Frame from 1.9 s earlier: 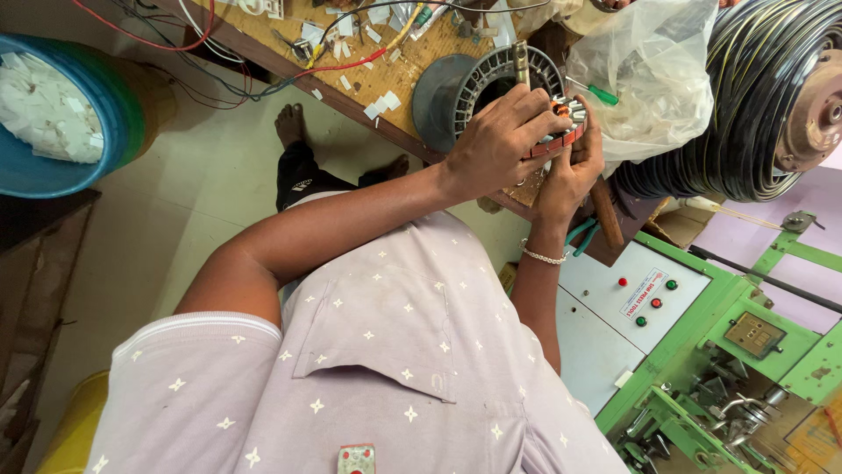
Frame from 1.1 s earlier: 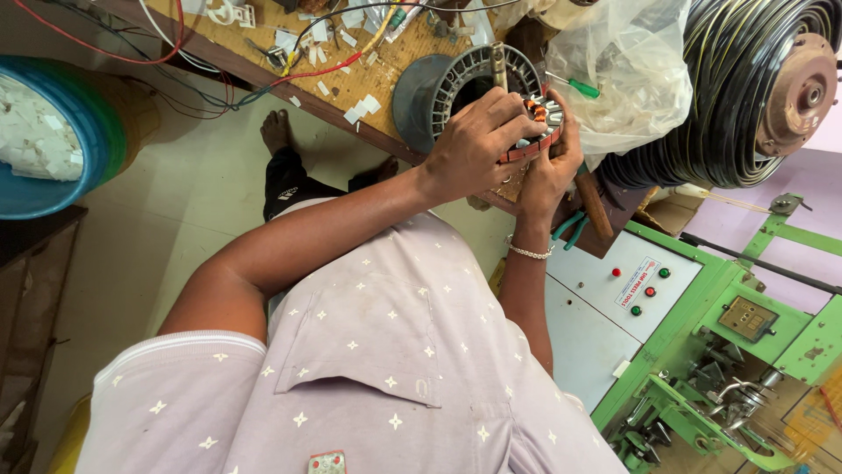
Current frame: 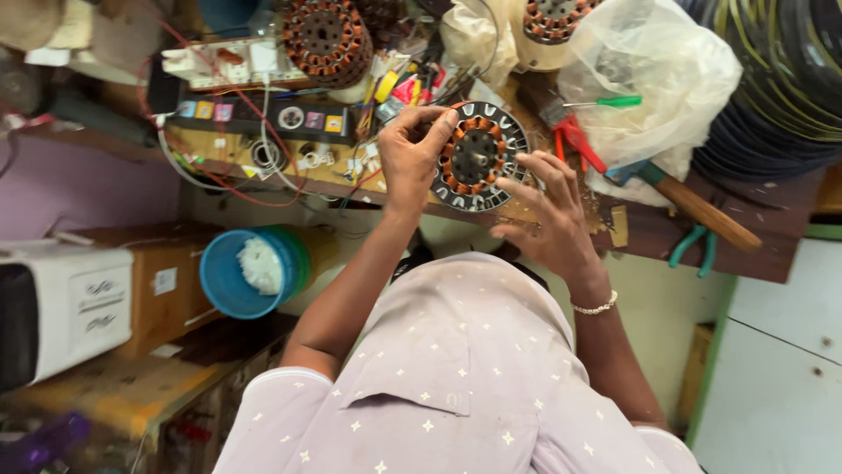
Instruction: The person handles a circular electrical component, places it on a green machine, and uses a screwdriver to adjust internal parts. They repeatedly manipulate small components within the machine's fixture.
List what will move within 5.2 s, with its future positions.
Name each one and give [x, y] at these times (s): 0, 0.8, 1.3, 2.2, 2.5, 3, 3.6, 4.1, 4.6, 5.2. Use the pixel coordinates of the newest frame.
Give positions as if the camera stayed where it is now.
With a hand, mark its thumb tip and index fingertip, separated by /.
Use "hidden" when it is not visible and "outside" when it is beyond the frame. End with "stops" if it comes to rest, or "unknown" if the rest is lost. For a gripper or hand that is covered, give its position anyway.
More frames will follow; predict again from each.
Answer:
circular stator with copper coils and shaft: [476, 155] [475, 158] [524, 195] outside hidden hidden hidden hidden hidden hidden
left hand: [450, 116]/[449, 115] [426, 152]/[440, 107] [496, 197]/[495, 129] outside outside outside unknown
right hand: [491, 229]/[501, 185] [542, 152]/[487, 116] [577, 220]/[567, 142] outside unknown

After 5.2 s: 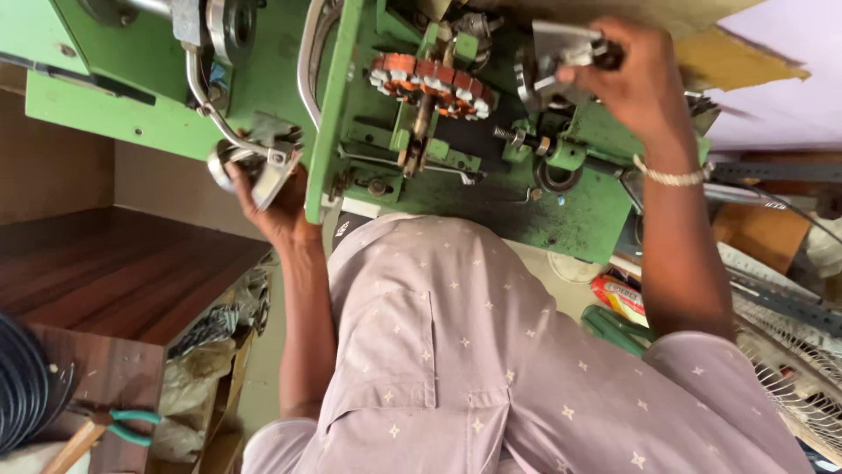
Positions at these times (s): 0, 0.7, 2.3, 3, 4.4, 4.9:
metal winding fixture with wide plate: [258, 161] [462, 356] hidden hidden hidden hidden
round metal fixture with cross blade: [559, 63] [525, 222] [525, 222] [553, 232] [513, 230] [497, 232]
metal hex key: [510, 201] [510, 201] [510, 201] [600, 275] [518, 268] [493, 247]
left hand: [229, 169]/[240, 143] [470, 391]/[479, 309] [468, 208]/[476, 192] [568, 260]/[578, 223] [507, 253]/[527, 222] [504, 250]/[517, 217]
right hand: [559, 79]/[587, 60] [505, 293]/[497, 266] unknown

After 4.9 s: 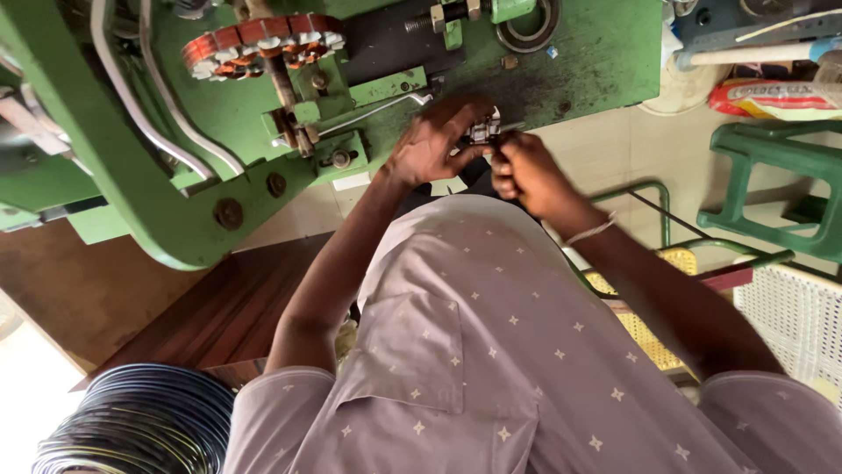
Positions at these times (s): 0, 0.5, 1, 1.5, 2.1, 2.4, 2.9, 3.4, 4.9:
round metal fixture with cross blade: [480, 129] [490, 122] [490, 128] [486, 130] [484, 128] [484, 131] [482, 129] [488, 119] [463, 103]
metal hex key: [497, 145] [511, 129] [516, 123] [515, 125] [516, 119] [520, 115] [514, 113] hidden [588, 41]
left hand: [489, 148]/[486, 103] [500, 144]/[497, 98] [498, 156]/[504, 89] [500, 158]/[506, 106] [498, 158]/[504, 111] [493, 160]/[501, 111] [489, 160]/[499, 109] [498, 154]/[497, 102] [420, 125]/[413, 112]
right hand: [502, 141]/[496, 153] [528, 133]/[528, 130] [550, 110]/[550, 123] [538, 114]/[544, 126] [543, 110]/[545, 124] [540, 111]/[529, 121] [554, 113]/[536, 101] [555, 80]/[568, 33] outside

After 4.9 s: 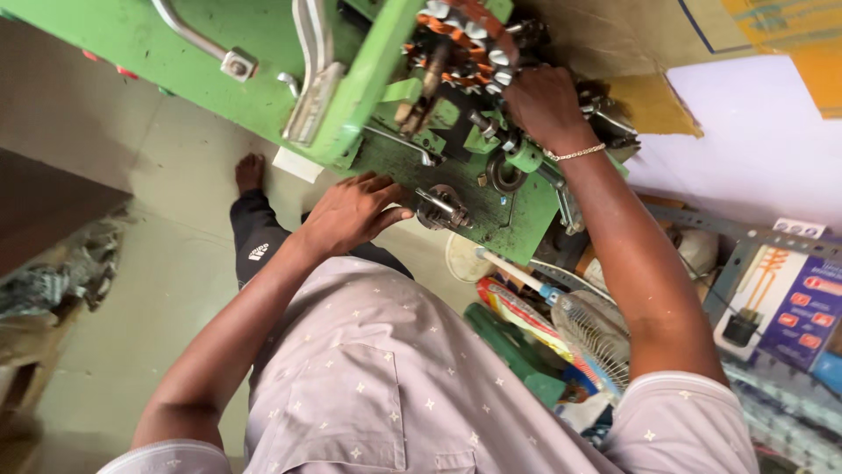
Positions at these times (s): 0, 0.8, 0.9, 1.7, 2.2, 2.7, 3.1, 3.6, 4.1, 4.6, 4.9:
round metal fixture with cross blade: [441, 207] [441, 207] [441, 207] [416, 225] [435, 225] [428, 220] [416, 208] [409, 205] [443, 231] [446, 227] [447, 223]
left hand: [408, 215]/[402, 199] [352, 221]/[357, 206] [363, 229]/[371, 216] [450, 217]/[456, 220] [474, 236]/[466, 224] [461, 214]/[463, 222] [443, 194]/[439, 194] [429, 191]/[425, 188] [466, 244]/[490, 239] [441, 240]/[467, 246] [435, 242]/[465, 240]
right hand: [508, 97]/[508, 95] [509, 123]/[514, 106] [530, 158]/[540, 147] [450, 250]/[436, 262] [464, 257]/[452, 257] [460, 253]/[450, 252] [459, 249]/[448, 252] [456, 251]/[449, 249] [465, 254]/[483, 244] [480, 240]/[486, 239] [501, 237]/[505, 230]

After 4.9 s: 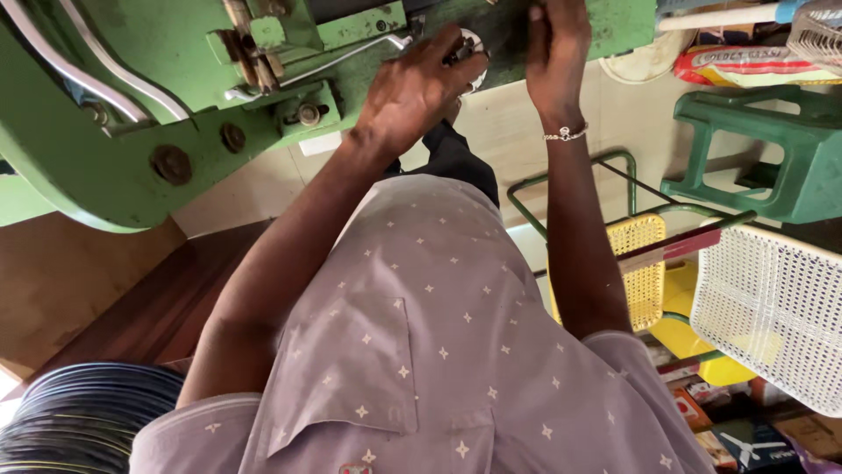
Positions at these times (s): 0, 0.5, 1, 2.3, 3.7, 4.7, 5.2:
round metal fixture with cross blade: [464, 59] [429, 75] [422, 74] [435, 70] [431, 76] [447, 65] [449, 72]
left hand: [451, 95]/[476, 63] [423, 102]/[437, 78] [427, 100]/[427, 70] [426, 101]/[430, 68] [428, 106]/[429, 74] [445, 95]/[440, 59] [445, 100]/[439, 63]
right hand: [547, 10]/outside [480, 42]/[476, 37] [444, 63]/[436, 57] [457, 73]/[456, 68] [521, 32]/[529, 19] [458, 88]/[466, 83] [455, 86]/[470, 84]

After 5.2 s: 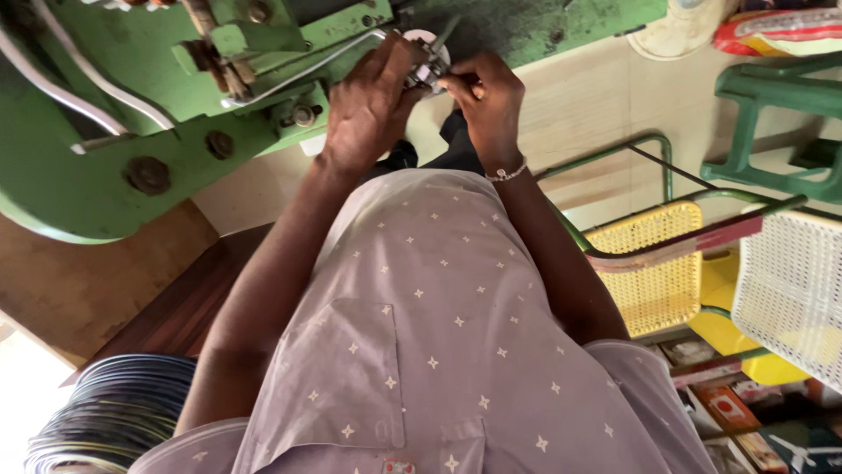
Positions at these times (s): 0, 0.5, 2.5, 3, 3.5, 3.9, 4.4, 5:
round metal fixture with cross blade: [426, 62] [429, 53] outside stops
green-handled screwdriver: hidden hidden hidden hidden [279, 307] [246, 352] [373, 350] [631, 34]
left hand: [425, 90]/[418, 52] [429, 83]/[431, 31] [336, 240]/[308, 238] [269, 331]/[273, 331] [268, 316]/[262, 309] [252, 369]/[245, 367] [369, 377]/[356, 356] [556, 47]/outside
right hand: [440, 75]/[454, 73] outside unknown

